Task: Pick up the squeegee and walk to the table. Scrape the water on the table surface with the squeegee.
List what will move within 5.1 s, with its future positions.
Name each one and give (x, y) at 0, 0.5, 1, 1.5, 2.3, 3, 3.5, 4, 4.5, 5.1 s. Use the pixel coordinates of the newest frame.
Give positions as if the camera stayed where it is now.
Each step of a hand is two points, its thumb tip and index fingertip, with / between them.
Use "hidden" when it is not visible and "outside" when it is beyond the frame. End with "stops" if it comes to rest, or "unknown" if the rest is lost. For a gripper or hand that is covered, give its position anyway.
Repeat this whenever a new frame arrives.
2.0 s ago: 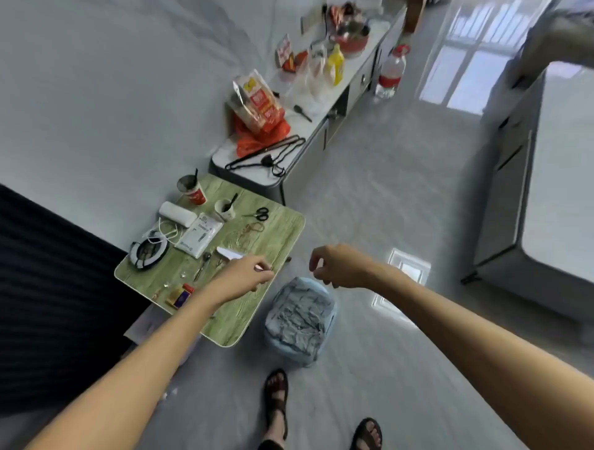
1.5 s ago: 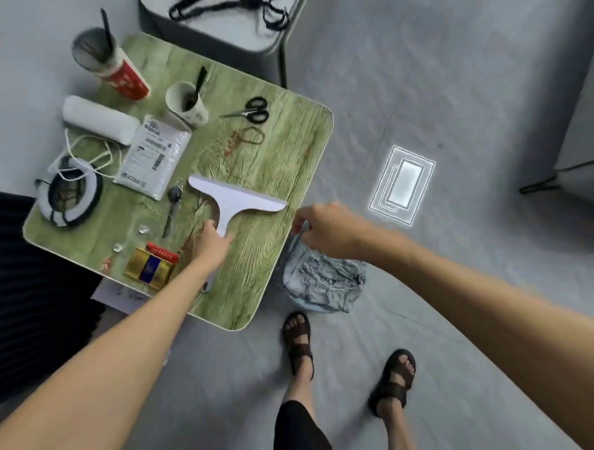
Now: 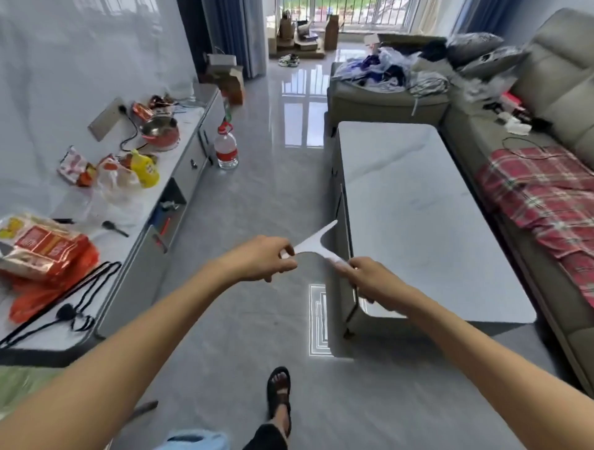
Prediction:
white plastic squeegee: (316, 246) (345, 144) (343, 82) (356, 73) (345, 111) (365, 129) (347, 113) (380, 128) (350, 110) (402, 129)
left hand: (296, 262)/(293, 258) (324, 142)/(324, 141) (323, 81)/(328, 83) (336, 67)/(334, 68) (340, 116)/(342, 116) (345, 121)/(348, 124) (343, 118)/(345, 117) (350, 123)/(351, 124) (350, 113)/(350, 113) (374, 124)/(375, 125)
right hand: (333, 262)/(349, 282) (365, 160)/(370, 171) (356, 94)/(360, 107) (363, 83)/(364, 93) (350, 115)/(350, 120) (370, 132)/(368, 137) (351, 117)/(352, 123) (384, 133)/(380, 139) (356, 115)/(358, 119) (407, 133)/(405, 139)

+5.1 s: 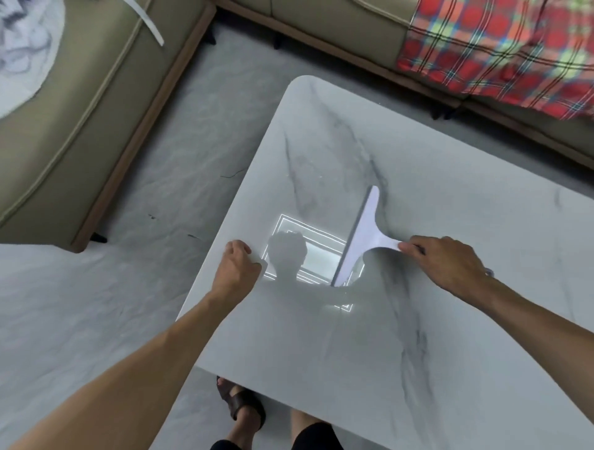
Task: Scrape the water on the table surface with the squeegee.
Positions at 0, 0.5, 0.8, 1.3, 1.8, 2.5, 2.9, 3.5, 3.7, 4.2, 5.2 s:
white plastic squeegee: (371, 238) (220, 246) (294, 194) (375, 155) (316, 103) (372, 91) (418, 191) (466, 160) (454, 213) (463, 140) (420, 271)
left hand: (249, 263)/(245, 252) (201, 254)/(191, 243) (245, 247)/(230, 228) (303, 236)/(259, 192) (302, 237)/(259, 193) (302, 238)/(259, 194) (315, 241)/(290, 187) (323, 250)/(309, 187) (324, 248)/(311, 187) (323, 248)/(311, 185) (268, 274)/(270, 244)
right hand: (402, 240)/(418, 258) (244, 235)/(265, 239) (328, 196)/(335, 210) (402, 170)/(414, 194) (343, 119)/(352, 132) (389, 108)/(389, 120) (442, 218)/(440, 225) (472, 179)/(467, 170) (466, 242)/(464, 227) (463, 157)/(454, 146) (451, 292)/(438, 282)

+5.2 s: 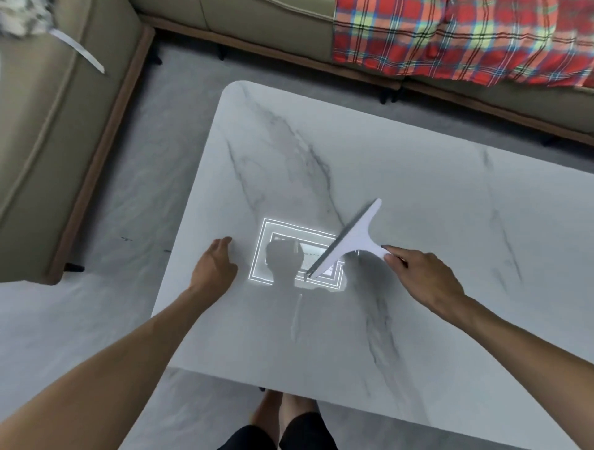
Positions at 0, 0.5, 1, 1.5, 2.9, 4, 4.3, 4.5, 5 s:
white plastic squeegee: (358, 240) (184, 308) (355, 273) (218, 328) (209, 302) (249, 388) (345, 362) (405, 349) (355, 396)
left hand: (225, 267)/(224, 240) (167, 323)/(159, 292) (221, 313)/(218, 282) (157, 343)/(160, 313) (167, 336)/(161, 308) (217, 372)/(208, 346) (273, 383)/(267, 352) (296, 382)/(288, 353) (324, 387)/(324, 367)
right hand: (385, 254)/(376, 247) (207, 308)/(215, 307) (386, 287)/(382, 285) (245, 333)/(241, 320) (236, 302)/(242, 303) (278, 383)/(286, 379) (379, 368)/(375, 360) (442, 357)/(439, 351) (389, 391)/(385, 384)

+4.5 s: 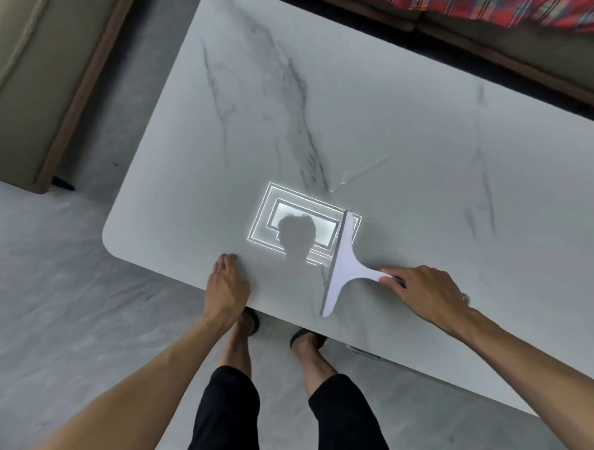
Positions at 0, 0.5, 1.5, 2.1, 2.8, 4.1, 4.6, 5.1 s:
white plastic squeegee: (351, 268) (293, 305) (245, 311) (414, 250) (179, 294) (472, 92) (416, 83) (495, 110)
left hand: (237, 284)/(235, 259) (264, 293)/(268, 276) (222, 276)/(223, 275) (286, 258)/(291, 260) (147, 276)/(142, 259) (360, 201)/(330, 148) stops
right hand: (384, 276)/(385, 275) (326, 303)/(327, 301) (272, 304)/(275, 303) (451, 259)/(448, 266) (201, 287)/(210, 287) (486, 109)/(476, 115) (445, 107)/(432, 86) (527, 132)/(519, 109)

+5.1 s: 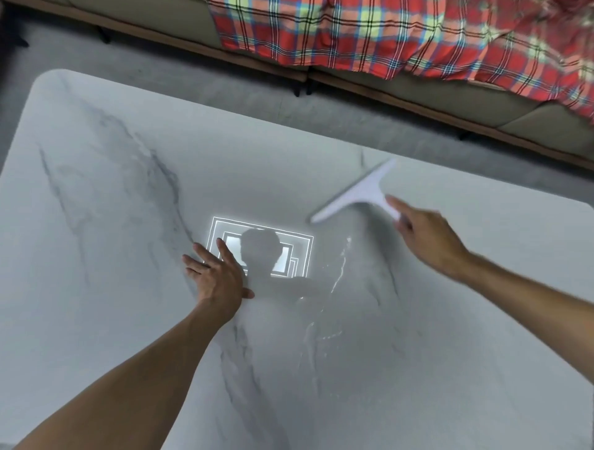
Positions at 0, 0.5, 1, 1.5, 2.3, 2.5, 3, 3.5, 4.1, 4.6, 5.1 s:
white plastic squeegee: (368, 191) (384, 231) (440, 174) (426, 256) (396, 298) (420, 333) (325, 436) (270, 394) (435, 371) outside (355, 443)
left hand: (256, 288)/(214, 241) (258, 290)/(214, 241) (272, 289)/(261, 246) (286, 296)/(276, 255) (278, 299)/(273, 264) (275, 348)/(276, 316) (225, 429)/(228, 417) (222, 438)/(223, 406) (286, 414)/(280, 384) outside/(208, 447) outside/(235, 431)
right hand: (398, 213)/(388, 189) (405, 268)/(398, 242) (448, 198)/(433, 185) (434, 285)/(431, 261) (425, 338)/(414, 309) (451, 364)/(437, 336) outside/(336, 426) (303, 401)/(286, 383) (475, 402)/(461, 377) outside outside/(374, 434)

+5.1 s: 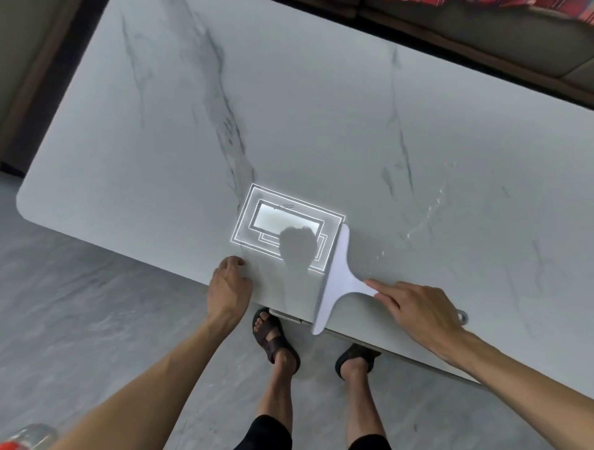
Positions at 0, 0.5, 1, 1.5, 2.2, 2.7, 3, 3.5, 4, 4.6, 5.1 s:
white plastic squeegee: (345, 282) (239, 248) (418, 260) (311, 299) (430, 312) (404, 326) (491, 316) (407, 344) (418, 276) (434, 303) (410, 229)
left hand: (242, 280)/(241, 264) (203, 265)/(197, 248) (288, 274)/(287, 255) (259, 289)/(258, 270) (308, 310)/(308, 293) (355, 310)/(348, 300) (365, 314)/(354, 298) (334, 306)/(328, 297) (337, 298)/(333, 287) (343, 260)/(342, 266) (354, 250)/(338, 233)
right hand: (378, 294)/(365, 277) (269, 245)/(261, 237) (453, 280)/(441, 264) (337, 310)/(324, 294) (468, 325)/(453, 310) (443, 330)/(428, 318) (531, 318)/(512, 308) (427, 337)/(408, 328) (452, 277)/(437, 269) (471, 302)/(451, 292) (448, 224)/(432, 218)

